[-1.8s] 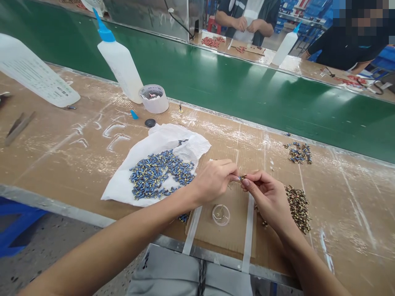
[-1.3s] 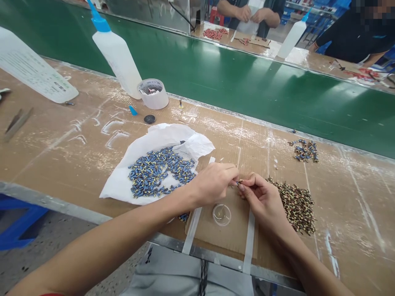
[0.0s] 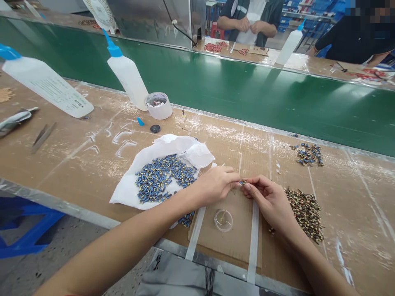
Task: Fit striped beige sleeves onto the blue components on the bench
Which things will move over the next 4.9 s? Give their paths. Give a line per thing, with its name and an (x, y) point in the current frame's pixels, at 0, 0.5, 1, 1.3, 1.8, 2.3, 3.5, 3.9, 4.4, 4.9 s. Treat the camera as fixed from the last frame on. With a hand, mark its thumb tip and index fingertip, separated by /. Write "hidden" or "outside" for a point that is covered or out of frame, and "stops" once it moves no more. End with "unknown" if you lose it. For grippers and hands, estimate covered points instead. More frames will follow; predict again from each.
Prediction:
small blue component: hidden hidden hidden hidden hidden hidden (230, 161) (235, 167) (235, 170) (234, 173)
left hand: (239, 183)/(237, 187) (238, 183)/(235, 187) (230, 188)/(234, 191) (232, 187)/(233, 190) (238, 188)/(232, 195) (177, 177)/(180, 173) (230, 161)/(229, 169) (234, 167)/(238, 168) (233, 171)/(241, 169) (231, 176)/(238, 173)
right hand: (246, 185)/(243, 185) (244, 185)/(244, 187) (244, 187)/(243, 194) (243, 187)/(242, 192) (247, 187)/(242, 181) (318, 157)/(312, 156) (293, 164)/(287, 162) (254, 185)/(247, 183) (226, 215)/(222, 213) (228, 210)/(223, 209)

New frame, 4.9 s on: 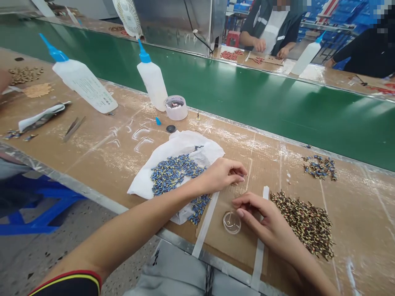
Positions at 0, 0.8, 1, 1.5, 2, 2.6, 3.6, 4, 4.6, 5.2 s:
small blue component: (245, 178) (247, 188) (247, 189) (251, 193) (251, 194) (250, 194) (250, 194) (251, 194) (255, 192) (260, 187)
striped beige sleeve: hidden hidden hidden hidden hidden hidden hidden hidden (283, 184) (266, 185)
thin wooden glue pick: (233, 217) (231, 218) (233, 219) (261, 197) (260, 189) (258, 190) (233, 221) stops
left hand: (242, 180)/(249, 177) (246, 189)/(250, 189) (246, 189)/(250, 190) (251, 197)/(254, 194) (251, 197)/(252, 196) (251, 198)/(251, 197) (247, 195)/(252, 197) (249, 196)/(252, 197) (252, 192)/(259, 192) (257, 187)/(261, 187)
right hand: (238, 212)/(233, 211) (236, 216)/(229, 222) (237, 218)/(234, 227) (271, 195)/(269, 193) (269, 189)/(269, 186) (265, 191)/(264, 188) (238, 226)/(232, 228) (297, 186)/(293, 185) (284, 187)/(284, 186) (267, 189)/(267, 187)

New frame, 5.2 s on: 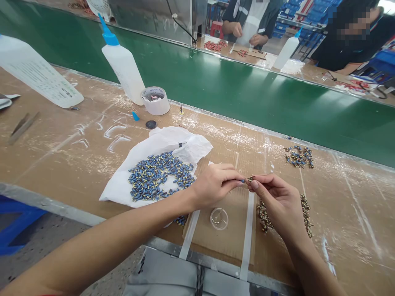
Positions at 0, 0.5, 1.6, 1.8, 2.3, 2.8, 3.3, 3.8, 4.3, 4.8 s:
small blue component: (245, 182) (242, 182) (233, 191) (233, 193) (235, 187) (236, 185) (235, 188) (235, 189) (236, 189) (239, 186)
striped beige sleeve: (251, 179) (246, 181) (235, 190) (235, 191) (239, 185) (239, 183) (237, 187) (237, 186) (238, 187) (241, 183)
left hand: (242, 182)/(247, 182) (241, 184)/(238, 185) (225, 189)/(225, 194) (226, 192)/(224, 197) (233, 188)/(231, 191) (231, 186)/(227, 190) (229, 188)/(226, 193) (230, 189)/(228, 195) (233, 190)/(230, 194) (237, 188)/(231, 194)
right hand: (252, 183)/(252, 181) (247, 186)/(247, 186) (237, 192)/(240, 201) (237, 194)/(239, 202) (240, 188)/(240, 190) (241, 186)/(241, 189) (238, 190)/(238, 195) (239, 190)/(242, 198) (239, 189)/(240, 194) (241, 186)/(239, 189)

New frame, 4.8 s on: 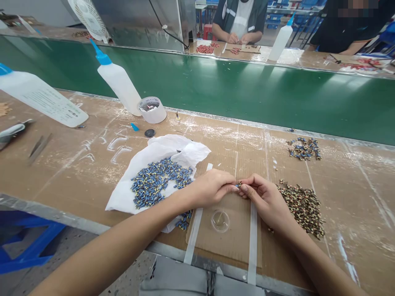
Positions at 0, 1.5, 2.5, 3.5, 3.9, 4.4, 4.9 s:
small blue component: hidden hidden hidden hidden (178, 145) (218, 168) (225, 179)
left hand: (236, 188)/(231, 195) (232, 185)/(229, 194) (231, 189)/(232, 196) (173, 168)/(174, 168) (176, 161)/(172, 163) (220, 168)/(221, 172) (225, 180)/(231, 178)
right hand: (241, 186)/(239, 189) (240, 182)/(239, 188) (239, 187)/(239, 194) (322, 142)/(321, 146) (324, 147)/(317, 148) (259, 168)/(254, 167) (226, 208)/(223, 209)

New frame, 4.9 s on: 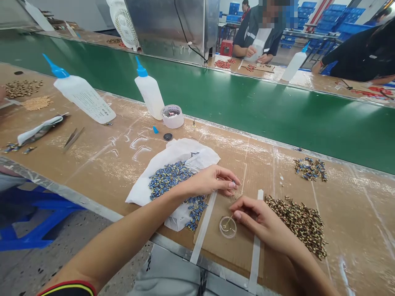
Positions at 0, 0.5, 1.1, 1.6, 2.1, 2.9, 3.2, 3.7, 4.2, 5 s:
small blue component: (237, 187) (237, 186) (238, 190) (240, 195) (240, 196) (240, 196) (241, 198) (240, 196) (235, 193) (237, 185)
thin wooden glue pick: (230, 221) (228, 223) (228, 225) (250, 195) (246, 191) (245, 195) (247, 194) (227, 222) stops
left hand: (237, 188)/(241, 187) (238, 187)/(244, 185) (240, 191)/(242, 191) (244, 199)/(243, 198) (241, 199)/(242, 199) (241, 200)/(242, 201) (241, 200)/(242, 201) (238, 198)/(242, 199) (238, 196)/(238, 196) (238, 186)/(238, 188)
right hand: (236, 213)/(232, 215) (230, 220)/(229, 224) (234, 222)/(233, 233) (262, 193)/(262, 192) (259, 192)/(259, 192) (255, 196)/(255, 193) (257, 197)/(256, 194) (239, 222)/(233, 219) (284, 194)/(280, 194) (260, 185)/(257, 184)

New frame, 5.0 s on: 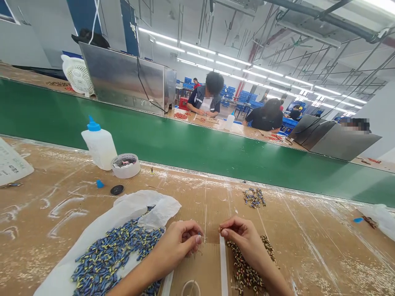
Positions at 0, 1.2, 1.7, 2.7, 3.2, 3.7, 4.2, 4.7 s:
small blue component: (202, 238) (206, 238) (206, 241) (202, 254) (203, 245) (201, 238) (202, 242) (204, 247)
striped beige sleeve: (220, 229) (211, 234) (208, 240) (204, 252) (205, 243) (204, 236) (204, 239) (206, 244)
left hand: (203, 239)/(203, 241) (205, 240)/(205, 245) (204, 243)/(201, 249) (197, 256)/(195, 264) (202, 247)/(201, 255) (199, 240)/(197, 252) (199, 243)/(199, 255) (198, 252)/(201, 260)
right hand: (222, 231)/(220, 230) (212, 237)/(212, 237) (209, 243)/(210, 246) (205, 254)/(207, 263) (206, 245)/(206, 246) (204, 239)/(204, 242) (204, 241)/(205, 249) (206, 245)/(209, 256)

